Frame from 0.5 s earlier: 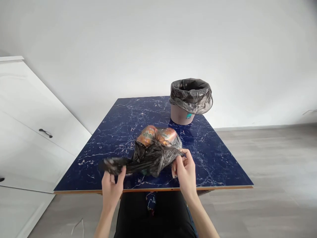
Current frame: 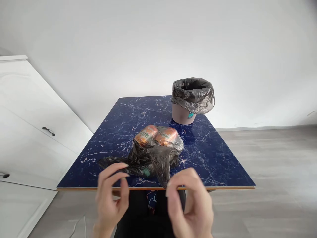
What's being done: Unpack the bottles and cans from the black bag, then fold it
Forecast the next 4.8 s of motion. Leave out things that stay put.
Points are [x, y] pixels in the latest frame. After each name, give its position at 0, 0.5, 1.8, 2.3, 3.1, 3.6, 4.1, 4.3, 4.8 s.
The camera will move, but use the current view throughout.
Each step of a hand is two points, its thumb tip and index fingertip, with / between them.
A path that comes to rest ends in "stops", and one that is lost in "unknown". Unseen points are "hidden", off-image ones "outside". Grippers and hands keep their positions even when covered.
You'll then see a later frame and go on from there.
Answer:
black plastic bag: [154, 156] [152, 152] [148, 165] [146, 163] [152, 159] [162, 159] stops
clear water bottle with teal cap: hidden hidden hidden hidden [141, 159] [94, 135] [105, 121] [101, 120] [101, 120]
left hand: [125, 178]/[126, 173] [142, 178]/[147, 179] [137, 194]/[141, 190] [137, 176]/[138, 166] [129, 162]/[128, 156] [66, 133]/[58, 131] [99, 108]/[89, 105] [99, 107]/[89, 104] [99, 111]/[92, 108]
right hand: [169, 185]/[170, 185] [151, 181]/[144, 174] [180, 150]/[182, 158] [174, 146]/[176, 147] [196, 150]/[196, 154] [202, 153]/[202, 158] [203, 154]/[205, 153] stops

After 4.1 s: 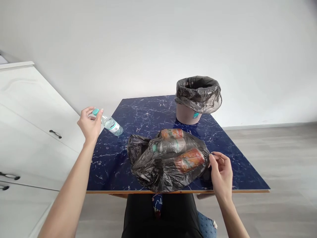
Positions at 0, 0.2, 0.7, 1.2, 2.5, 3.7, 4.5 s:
clear water bottle with teal cap: [170, 146] [170, 146] [170, 146] [170, 146] [170, 146] [110, 137] [94, 133]
left hand: [103, 110]/[93, 108] [102, 109]/[93, 106] [103, 113]/[95, 110] [93, 114]/[76, 107] [152, 151]/[159, 149] [95, 124]/[84, 121] [87, 117]/[75, 118]

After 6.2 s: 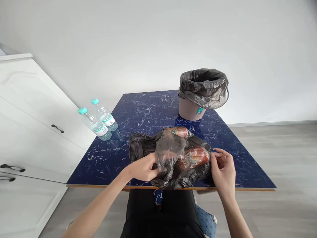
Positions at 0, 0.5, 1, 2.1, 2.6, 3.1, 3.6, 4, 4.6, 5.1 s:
orange soda can: [195, 157] [194, 157] [188, 155] [119, 126] stops
left hand: [168, 170]/[181, 159] [183, 170]/[184, 143] [179, 165]/[178, 141] [123, 124]/[110, 114] [123, 121]/[111, 113] [122, 124]/[115, 115] [145, 154]/[151, 158] [166, 146]/[173, 131] [161, 146]/[160, 136] [172, 138]/[172, 124]

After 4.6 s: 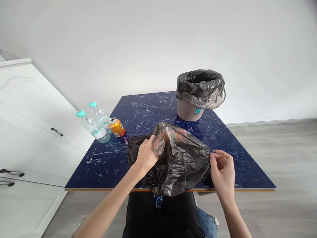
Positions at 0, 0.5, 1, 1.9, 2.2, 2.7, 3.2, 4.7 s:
black plastic bag: [173, 159] [172, 157] [169, 157] [169, 159] [169, 158] [173, 154] [167, 171] [166, 171]
orange soda can: [176, 134] [174, 134] [125, 138] [110, 139] [111, 139] [108, 137] stops
left hand: [160, 147]/[159, 137] [171, 139]/[170, 126] [124, 145]/[120, 131] [103, 140]/[109, 125] [105, 140]/[112, 124] [143, 148]/[147, 143] [150, 137]/[151, 132] [147, 144]/[142, 134]
right hand: [212, 154]/[216, 153] [211, 154]/[215, 153] [212, 154]/[217, 153] [211, 154]/[216, 153] [213, 156]/[218, 154] [155, 172]/[157, 174] [142, 223]/[144, 230] [179, 161]/[187, 146]

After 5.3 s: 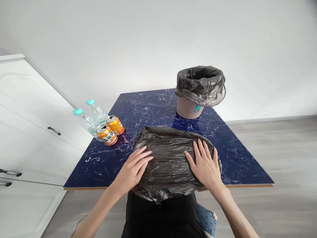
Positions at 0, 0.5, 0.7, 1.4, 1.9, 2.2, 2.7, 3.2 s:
black plastic bag: [171, 163] [172, 163] [167, 155] [172, 150] [169, 151] [170, 153] [168, 160] hidden
left hand: [145, 163]/[154, 157] [145, 185]/[157, 181] [135, 166]/[140, 169] [177, 149]/[178, 136] [155, 150]/[154, 138] [147, 157]/[149, 146] [130, 165]/[136, 166] [137, 167]/[143, 159]
right hand: [187, 154]/[195, 142] [190, 158]/[196, 144] [201, 170]/[194, 156] [204, 154]/[202, 141] [184, 155]/[182, 142] [189, 152]/[184, 139] [158, 192]/[147, 171] unknown

